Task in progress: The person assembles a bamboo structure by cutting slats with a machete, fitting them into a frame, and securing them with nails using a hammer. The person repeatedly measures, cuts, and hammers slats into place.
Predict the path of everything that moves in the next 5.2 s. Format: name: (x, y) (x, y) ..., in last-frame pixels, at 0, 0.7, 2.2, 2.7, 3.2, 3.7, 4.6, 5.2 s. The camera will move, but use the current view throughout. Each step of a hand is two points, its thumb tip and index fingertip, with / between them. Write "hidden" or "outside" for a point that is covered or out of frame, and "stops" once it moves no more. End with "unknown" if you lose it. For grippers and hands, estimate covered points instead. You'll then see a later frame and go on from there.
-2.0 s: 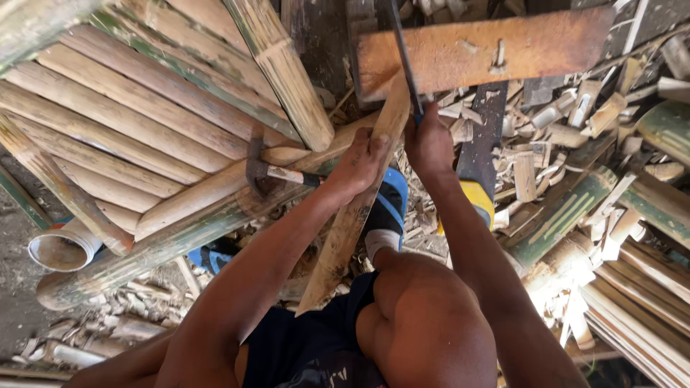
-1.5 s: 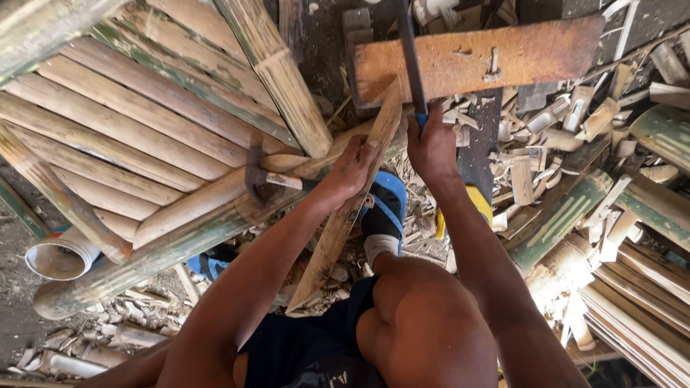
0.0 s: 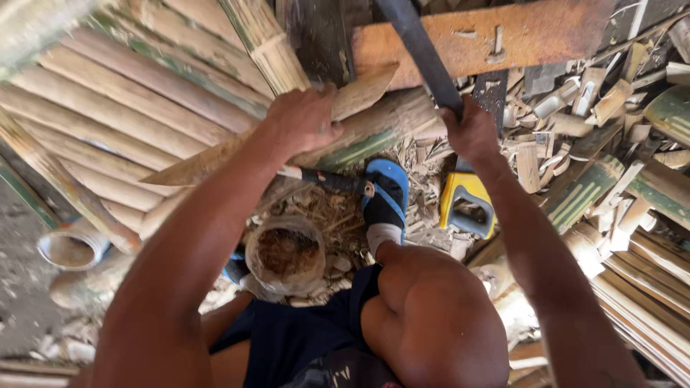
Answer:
bamboo slat with two pointed ends: (270, 131) (221, 122) (28, 58) outside (6, 65) (20, 70) stops
machete with blue handle: (429, 65) (444, 84) (397, 118) stops
claw hammer: (307, 175) (307, 175) (307, 175) (274, 162) (272, 115) (323, 190) (287, 110) (271, 57)
left hand: (340, 135)/(324, 95) (286, 129)/(292, 84) (138, 53)/(108, 22) (133, 76)/(107, 41) (186, 186)/(185, 187) (297, 226)/(297, 227) (113, 56)/(105, 47) (123, 11)/(115, 7)
right hand: (430, 116)/(443, 115) (440, 113)/(452, 110) (261, 141)/(260, 133) (292, 177)/(278, 155) (318, 126)/(293, 108) (352, 184)/(321, 179) (313, 117)/(316, 97) (281, 62)/(284, 45)

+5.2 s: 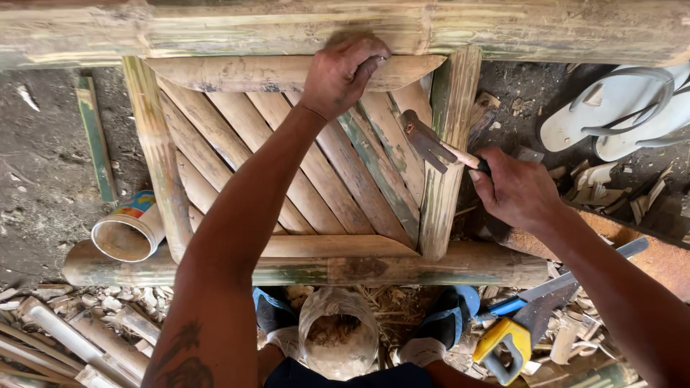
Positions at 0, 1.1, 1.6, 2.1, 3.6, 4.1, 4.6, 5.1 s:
bamboo slat with two pointed ends: (293, 73) (293, 73) (293, 73) (293, 73) (286, 76) (283, 78) (281, 84) (286, 81)
claw hammer: (458, 154) (430, 124) (431, 143) (432, 138) (429, 120) (419, 215) (421, 105) (432, 102)
left hand: (381, 58)/(383, 55) (377, 66)/(384, 62) (373, 73)/(379, 62) (370, 69)/(374, 63) (359, 69)/(368, 54) (351, 68)/(362, 51) (350, 60)/(357, 46) (344, 58)/(357, 30)
right hand: (474, 171)/(485, 160) (454, 143)/(463, 141) (450, 145)/(457, 138) (450, 147)/(455, 139) (443, 145)/(457, 144) (425, 158)/(440, 149) (438, 121)/(452, 120) (446, 117)/(460, 119)

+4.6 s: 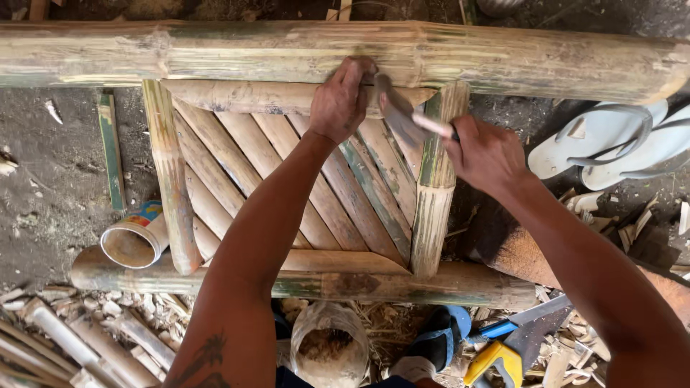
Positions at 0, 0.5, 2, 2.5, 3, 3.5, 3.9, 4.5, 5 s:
bamboo slat with two pointed ends: (298, 97) (303, 94) (301, 75) stops
claw hammer: (429, 124) (440, 121) (396, 199) (397, 203) (389, 192) (247, 90) (259, 83) (271, 114) (287, 80)
left hand: (364, 77)/(372, 66) (358, 76)/(373, 51) (344, 294)/(349, 285) (353, 287)/(347, 278) (236, 186)/(236, 173) (171, 44)/(176, 42) (196, 61)/(192, 54) (209, 68)/(206, 60) (212, 76)/(209, 62)
right hand: (444, 140)/(458, 139) (452, 136)/(465, 139) (394, 228)/(402, 218) (397, 225)/(405, 221) (389, 216)/(393, 206) (264, 116)/(266, 105) (277, 114)/(279, 99) (281, 128)/(281, 115) (296, 113)/(304, 106)

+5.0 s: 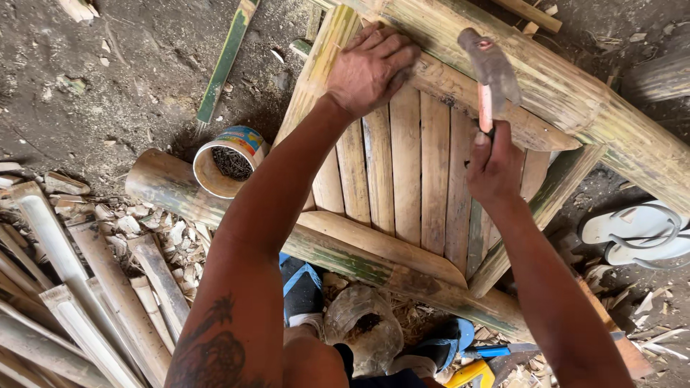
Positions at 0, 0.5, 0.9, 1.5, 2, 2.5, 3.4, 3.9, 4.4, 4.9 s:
claw hammer: (486, 106) (466, 114) (466, 112) (454, 126) (443, 121) (457, 138) (467, 98) (437, 100) (444, 90) (449, 136)
left hand: (409, 62)/(416, 50) (406, 51)/(411, 36) (406, 52)/(413, 40) (402, 56)/(412, 43) (399, 61)/(410, 48) (399, 80)/(395, 33) (383, 64)/(386, 29) (383, 64)/(381, 18) (384, 62)/(380, 14) (369, 52)/(373, 20)
right hand: (480, 137)/(483, 132) (464, 140)/(467, 145) (465, 138)/(470, 131) (458, 147)/(463, 135) (454, 150)/(461, 133) (468, 158)/(473, 148) (466, 121)/(473, 110) (451, 119)/(459, 115) (462, 114)/(471, 107) (458, 156)/(469, 143)

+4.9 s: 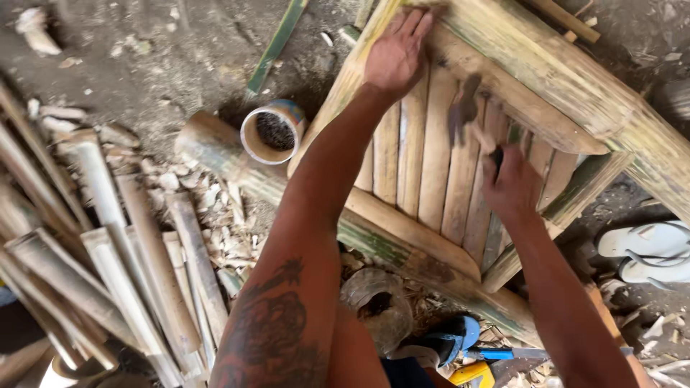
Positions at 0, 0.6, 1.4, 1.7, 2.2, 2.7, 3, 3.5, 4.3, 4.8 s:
claw hammer: (482, 138) (466, 151) stops
bamboo slat with a node at one end: (129, 307) (129, 307) (131, 252) (123, 267) (146, 307) (146, 307) (146, 307) (179, 265) (182, 189) (565, 283)
left hand: (421, 46)/(432, 16) (313, 168)/(319, 154) (148, 206)/(151, 193) (159, 211)/(157, 192) (145, 237)/(134, 218) (116, 252)/(99, 237) (179, 264)/(182, 259) (196, 229)/(192, 218) (197, 169)/(195, 145) (502, 152)/(521, 145)
right hand: (486, 159)/(499, 148) (329, 201)/(325, 186) (291, 205)/(297, 190) (275, 229)/(278, 213) (280, 233)/(285, 216) (301, 234)/(306, 218) (320, 242)/(322, 234) (339, 242)/(340, 233) (422, 231)/(422, 220) (565, 274)/(574, 267)

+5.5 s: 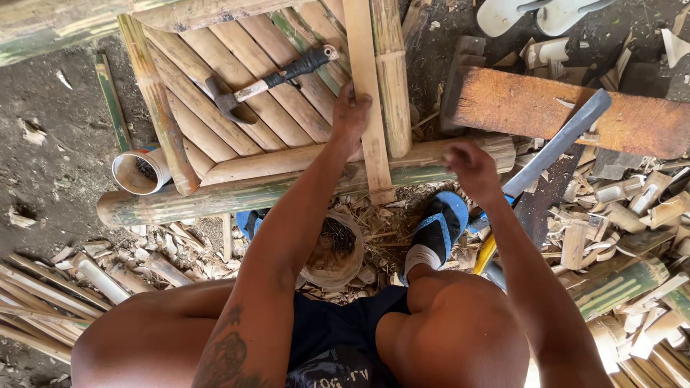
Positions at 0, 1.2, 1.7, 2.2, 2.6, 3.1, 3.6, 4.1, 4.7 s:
machete with blue handle: (544, 160) (592, 117) (605, 120) (558, 108) (515, 95) (511, 96) (518, 101) (508, 104) (500, 110)
bamboo slat with a node at one end: (369, 102) (436, 36) (431, 42) (430, 39) (453, 36) (411, 39) (399, 52) (374, 75) (400, 146)
left hand: (368, 96)/(359, 82) (449, 95)/(453, 85) (447, 93)/(455, 80) (449, 94)/(451, 85) (451, 92)/(458, 82) (451, 92)/(450, 81) (449, 92)/(441, 83) (427, 86)/(428, 72) (428, 134)/(424, 111)
right hand: (450, 157)/(448, 150) (568, 165)/(592, 155) (571, 162)/(591, 157) (549, 152)/(566, 141) (519, 145)/(536, 139) (510, 148)/(529, 138) (514, 147)/(533, 137) (500, 155)/(520, 148) (488, 157)/(484, 157)

